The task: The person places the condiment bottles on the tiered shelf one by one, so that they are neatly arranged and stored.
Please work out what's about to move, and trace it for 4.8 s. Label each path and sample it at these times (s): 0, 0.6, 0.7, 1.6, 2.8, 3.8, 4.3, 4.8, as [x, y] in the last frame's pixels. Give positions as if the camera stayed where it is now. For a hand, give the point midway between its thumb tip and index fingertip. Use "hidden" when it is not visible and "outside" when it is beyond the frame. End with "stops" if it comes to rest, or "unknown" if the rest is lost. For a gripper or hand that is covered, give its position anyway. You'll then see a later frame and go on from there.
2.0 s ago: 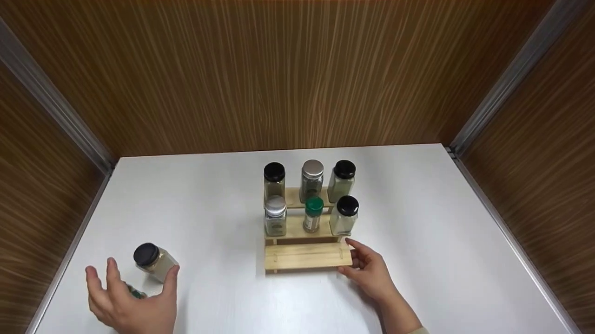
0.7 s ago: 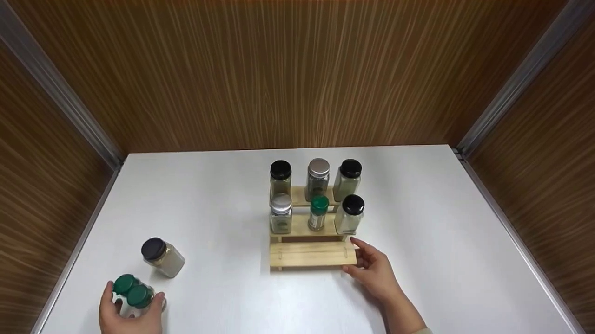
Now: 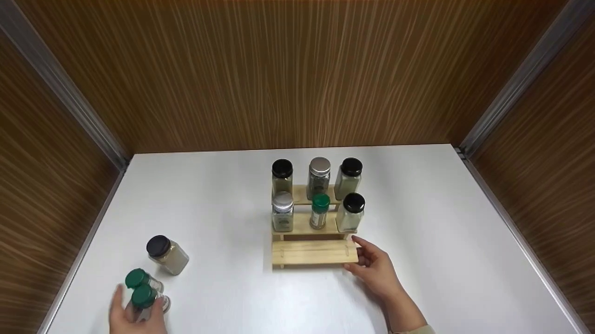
small green-capped spice bottle: [151, 300] [168, 298] [173, 293] [223, 253] [271, 244] [280, 244] stops
left hand: [145, 294] [174, 293] [180, 289] [229, 245] [278, 235] [284, 236] [232, 233] [156, 252]

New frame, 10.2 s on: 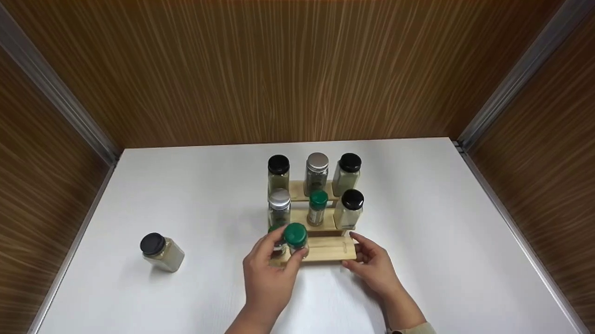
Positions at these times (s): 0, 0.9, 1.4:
small green-capped spice bottle: [297, 240] [315, 241] [316, 244]
left hand: [305, 235] [325, 236] [328, 237]

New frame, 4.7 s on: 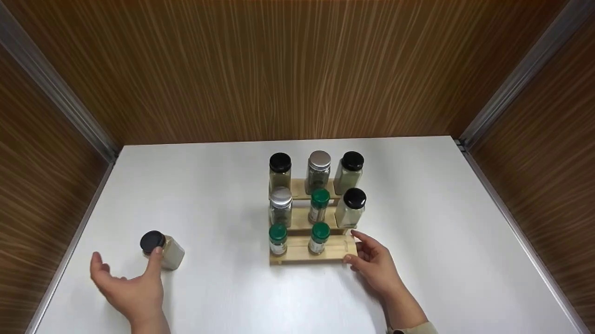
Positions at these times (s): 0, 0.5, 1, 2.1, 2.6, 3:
black-capped square jar of beige spice: [164, 250] [164, 250] [163, 250] [202, 240] [229, 232] [251, 229]
left hand: [131, 248] [153, 246] [163, 246] [204, 235] [232, 226] [252, 225]

